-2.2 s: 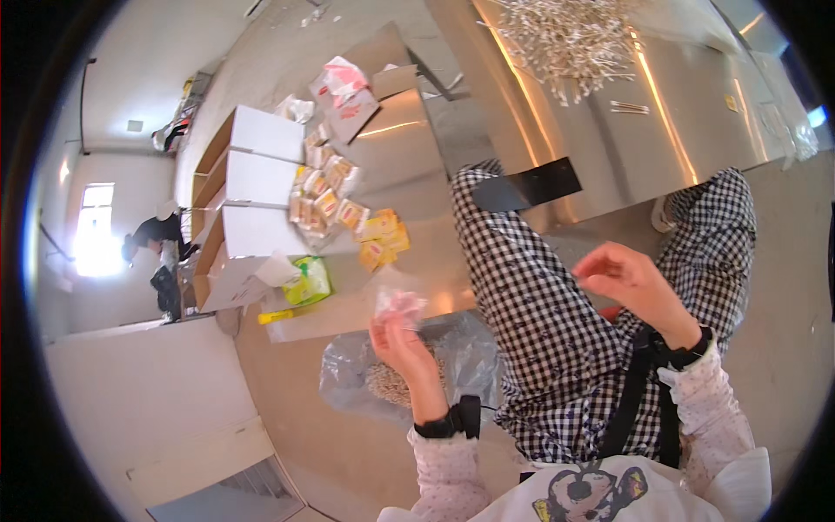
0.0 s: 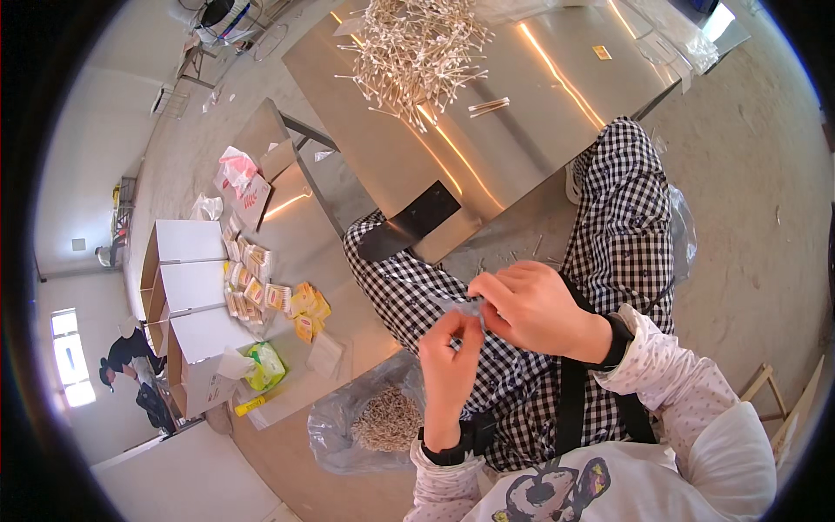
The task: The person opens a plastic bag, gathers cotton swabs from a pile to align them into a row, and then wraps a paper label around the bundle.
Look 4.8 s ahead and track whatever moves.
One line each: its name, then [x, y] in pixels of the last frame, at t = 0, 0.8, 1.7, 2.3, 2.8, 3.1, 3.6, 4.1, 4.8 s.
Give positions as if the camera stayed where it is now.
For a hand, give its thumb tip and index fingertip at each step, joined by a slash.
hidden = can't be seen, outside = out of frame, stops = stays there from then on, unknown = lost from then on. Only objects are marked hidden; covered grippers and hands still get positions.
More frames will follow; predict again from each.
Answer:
small clear plastic bag: [457, 308] [488, 337] [411, 305] [371, 269] [382, 256] [382, 255] [381, 254] [401, 237] [387, 249]
left hand: [476, 321]/[474, 328] [512, 355]/[477, 298] [436, 314]/[397, 280] [379, 280]/[362, 254] [393, 271]/[368, 240] [395, 268]/[372, 231] [393, 266]/[369, 221] [420, 247]/[390, 201] [437, 199]/[405, 190]
right hand: [483, 307]/[483, 298] [498, 344]/[500, 332] [499, 306]/[496, 296] [504, 294]/[504, 287] [504, 289]/[503, 283] [500, 288]/[499, 281] [497, 287]/[494, 277] [497, 287]/[495, 278] [501, 186]/[494, 174]

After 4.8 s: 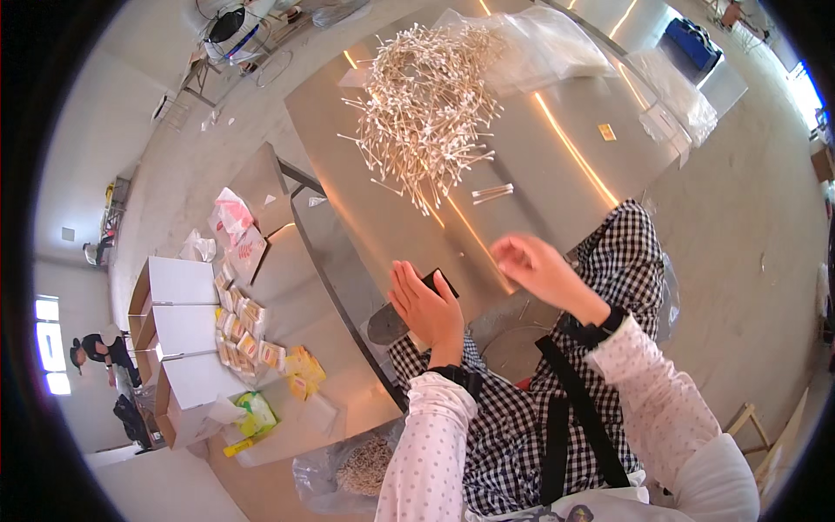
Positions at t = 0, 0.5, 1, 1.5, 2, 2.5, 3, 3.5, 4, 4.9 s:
bundle of cotton swabs: hidden [460, 159] [495, 210] [460, 221] [456, 216] [464, 245] [464, 246] [471, 256] [463, 261] [453, 261]
left hand: [436, 273]/[405, 261] [439, 275]/[414, 264] [432, 275]/[407, 264] [454, 274]/[416, 254] [448, 233]/[437, 222] [458, 270]/[457, 257] [449, 271]/[442, 256] [474, 267]/[463, 240] [464, 289]/[444, 235] [449, 275]/[439, 256]
right hand: [501, 270]/[495, 257] [477, 188]/[456, 170] [525, 256]/[506, 231] [491, 253]/[470, 228] [498, 233]/[482, 214] [483, 245]/[466, 227] [511, 213]/[500, 186] [489, 241]/[468, 220] [484, 252]/[467, 241] [485, 253]/[473, 246]

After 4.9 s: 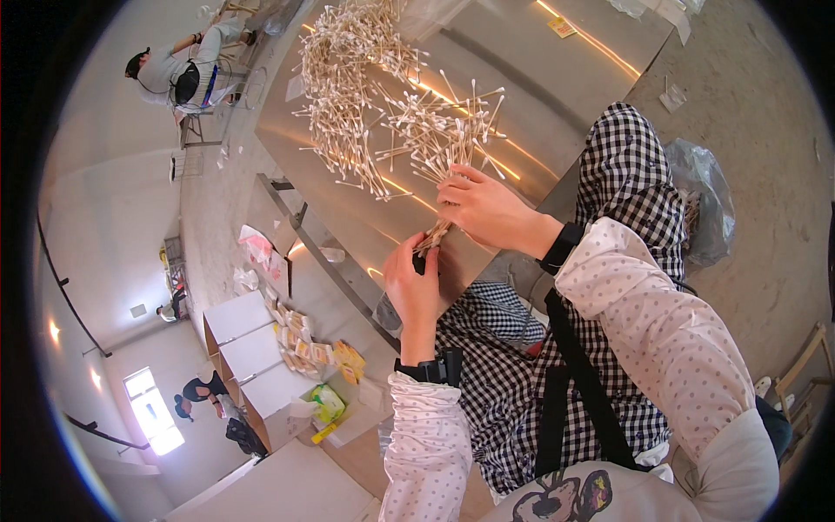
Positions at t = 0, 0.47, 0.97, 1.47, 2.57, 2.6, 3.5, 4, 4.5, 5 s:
bundle of cotton swabs: [433, 236] [436, 222] [432, 229] [437, 233] [443, 224] [444, 222] [425, 216] [437, 227] [446, 225] [443, 230]
left hand: [436, 251]/[420, 235] [424, 248]/[420, 241] [421, 227]/[417, 217] [447, 239]/[438, 224] [475, 234]/[423, 212] [474, 229]/[421, 209] [458, 214]/[398, 204] [474, 240]/[414, 217] [497, 233]/[433, 216] [498, 230]/[432, 213]
right hand: [462, 219]/[448, 215] [464, 203]/[459, 203] [461, 220]/[458, 216] [464, 220]/[435, 205] [462, 204]/[446, 190] [465, 210]/[448, 195] [463, 197]/[447, 180] [469, 197]/[450, 179] [470, 195]/[448, 183] [462, 206]/[461, 201]

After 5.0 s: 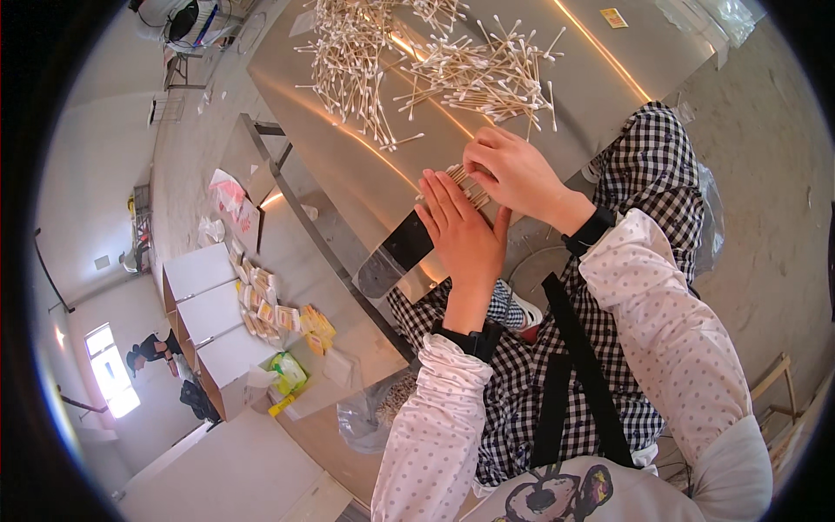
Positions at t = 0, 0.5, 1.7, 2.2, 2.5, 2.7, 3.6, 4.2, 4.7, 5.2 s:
right hand: [475, 170]/[476, 165] [479, 175]/[478, 168] [745, 268]/[745, 265] [725, 252]/[738, 235] [654, 239]/[669, 203] [567, 251]/[586, 186] [540, 241]/[546, 174] [540, 242]/[550, 171] [537, 252]/[548, 173] [539, 257]/[551, 175]

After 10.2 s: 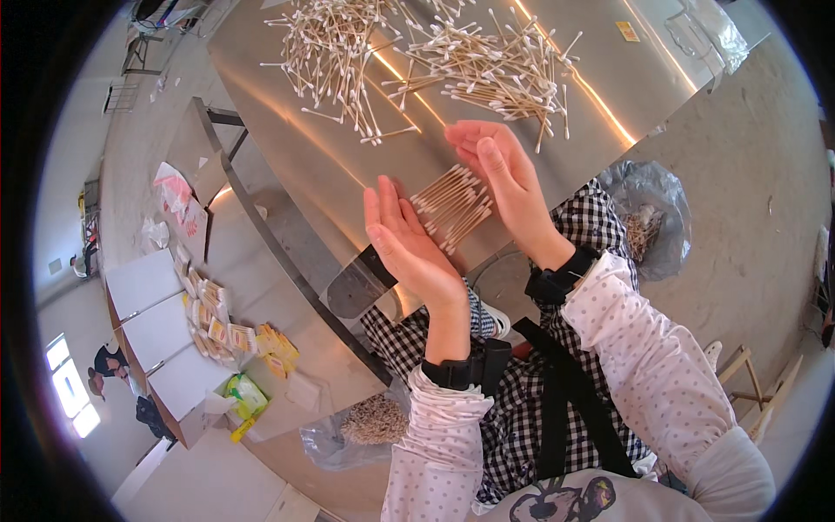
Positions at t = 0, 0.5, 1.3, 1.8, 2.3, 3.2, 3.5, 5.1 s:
bundle of cotton swabs: [451, 207] [458, 211] [447, 214] [455, 207] [454, 197] [456, 201] [455, 198] [455, 188]
left hand: [360, 229]/[367, 187] [365, 236]/[384, 189] [368, 227]/[374, 182] [507, 230]/[427, 173] [497, 220]/[423, 166] [502, 228]/[425, 172] [512, 228]/[434, 174] [508, 211]/[432, 165]
right hand: [481, 138]/[456, 128] [500, 140]/[462, 134] [490, 148]/[453, 140] [512, 136]/[482, 133] [489, 216]/[490, 207] [491, 215]/[493, 191] [488, 204]/[489, 186] [496, 200]/[490, 195]

